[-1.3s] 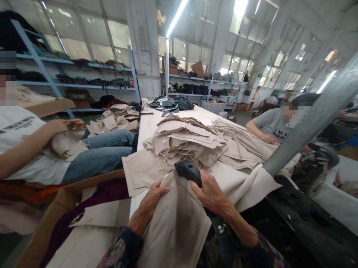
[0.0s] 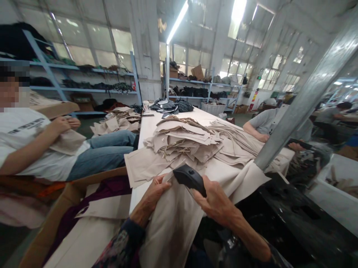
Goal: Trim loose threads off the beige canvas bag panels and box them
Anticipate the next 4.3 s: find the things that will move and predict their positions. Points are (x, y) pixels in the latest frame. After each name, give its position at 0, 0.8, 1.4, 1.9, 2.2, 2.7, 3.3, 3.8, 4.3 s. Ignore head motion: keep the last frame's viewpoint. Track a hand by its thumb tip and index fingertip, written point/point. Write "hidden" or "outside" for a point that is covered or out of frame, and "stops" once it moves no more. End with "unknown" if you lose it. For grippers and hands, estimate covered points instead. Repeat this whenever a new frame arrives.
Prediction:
black electric thread trimmer: (190, 179) (197, 186) (209, 163) (220, 191) (203, 193) (184, 178) (181, 177) (199, 177) (194, 185)
beige canvas bag panel: (171, 222) (170, 222) (145, 166) (159, 180) (158, 179) (154, 179) (151, 180) (154, 181) (155, 179)
left hand: (173, 186)/(178, 177) (171, 185)/(175, 177) (143, 137)/(150, 131) (179, 201)/(187, 192) (167, 191)/(173, 181) (164, 188)/(170, 180) (165, 189)/(170, 179) (174, 185)/(182, 177) (176, 179)/(179, 176)
right hand: (195, 186)/(198, 183) (203, 197)/(205, 196) (212, 171)/(214, 172) (224, 200)/(226, 202) (208, 202)/(211, 202) (188, 185)/(191, 185) (185, 184)/(189, 183) (202, 185)/(206, 186) (200, 194)/(203, 194)

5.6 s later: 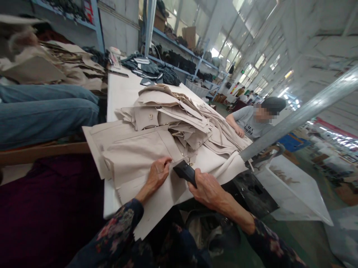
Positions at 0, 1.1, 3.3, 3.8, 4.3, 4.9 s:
black electric thread trimmer: (186, 172) (205, 192) (201, 164) (192, 170) (188, 178) (122, 185)
beige canvas bag panel: (141, 170) (133, 168) hidden hidden outside outside
beige canvas bag panel: hidden hidden (130, 148) hidden hidden (134, 170)
left hand: (170, 163)/(174, 161) (169, 191)/(171, 186) unknown
right hand: (193, 184)/(196, 178) (212, 205)/(214, 202) (206, 175)/(203, 169) (198, 182)/(198, 172) (195, 193)/(196, 181) (133, 196)/(140, 192)

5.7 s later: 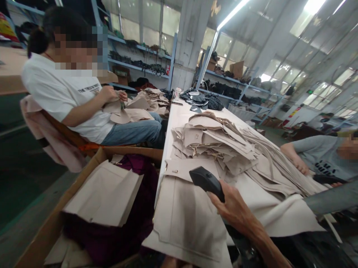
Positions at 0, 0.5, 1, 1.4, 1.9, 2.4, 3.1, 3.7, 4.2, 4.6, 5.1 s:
black electric thread trimmer: (207, 182) (207, 199) (199, 192) (198, 178) (195, 184) (221, 193) (212, 210) (212, 210) (278, 208) (244, 212) (270, 204)
beige canvas bag panel: (185, 188) (189, 212) (194, 218) (195, 217) (197, 217) (202, 220) (205, 231) (204, 235) (210, 232) (213, 228) (211, 200)
right hand: (211, 192)/(214, 193) (213, 212)/(215, 211) (204, 205)/(206, 203) (203, 189)/(206, 189) (200, 196)/(202, 195) (225, 206)/(227, 206) (220, 226)/(220, 225) (221, 226)/(222, 224) (282, 220)/(286, 226) (250, 227)/(248, 223) (275, 214)/(275, 220)

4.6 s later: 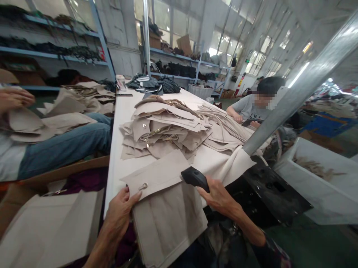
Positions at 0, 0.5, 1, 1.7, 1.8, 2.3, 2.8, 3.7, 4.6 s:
black electric thread trimmer: (195, 179) (208, 164) (205, 175) (172, 189) (172, 182) (174, 198) (187, 189) (189, 157) (128, 185)
beige canvas bag panel: (167, 207) (152, 185) (145, 162) (142, 169) (142, 167) (143, 169) (146, 168) (146, 170) (149, 164)
left hand: (145, 190)/(140, 184) (122, 161)/(119, 148) (147, 189)/(154, 194) (156, 200)/(159, 195) (157, 199)/(159, 192) (155, 199)/(159, 196) (160, 199)/(162, 200) (129, 206)/(133, 200) (114, 186)/(119, 180)
right hand: (200, 188)/(200, 186) (211, 170)/(214, 174) (207, 184)/(210, 184) (179, 199)/(183, 196) (178, 193)/(183, 191) (183, 213)/(185, 205) (193, 201)/(196, 198) (193, 162)/(194, 164) (135, 190)/(141, 187)

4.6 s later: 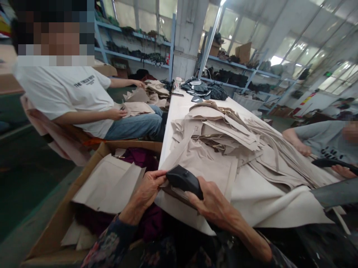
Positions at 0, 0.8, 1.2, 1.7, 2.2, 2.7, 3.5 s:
black electric thread trimmer: (184, 181) (205, 185) (224, 206) outside (246, 261) (226, 216) (232, 213)
beige canvas bag panel: (201, 167) (198, 173) (200, 179) (209, 182) (218, 187) (216, 182) (212, 175)
left hand: (174, 177)/(175, 173) (168, 182)/(171, 179) (153, 202)/(155, 191) (173, 197)/(183, 188) (196, 184)/(200, 185) (200, 180)/(202, 180) (202, 186)/(197, 189)
right hand: (190, 190)/(193, 188) (212, 197)/(217, 202) (229, 221)/(231, 220) outside outside (231, 232)/(235, 232) (240, 233)/(240, 231)

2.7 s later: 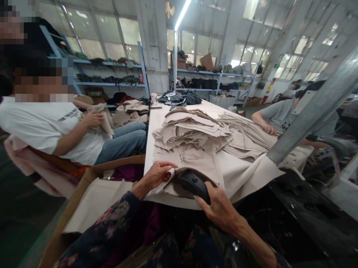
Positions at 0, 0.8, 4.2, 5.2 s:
beige canvas bag panel: (190, 167) (188, 164) (113, 187) (113, 187)
beige canvas bag panel: hidden hidden (174, 163) (186, 170)
left hand: (174, 167)/(177, 168) (179, 172)/(176, 177) (181, 181)/(184, 181) (188, 151)/(191, 155)

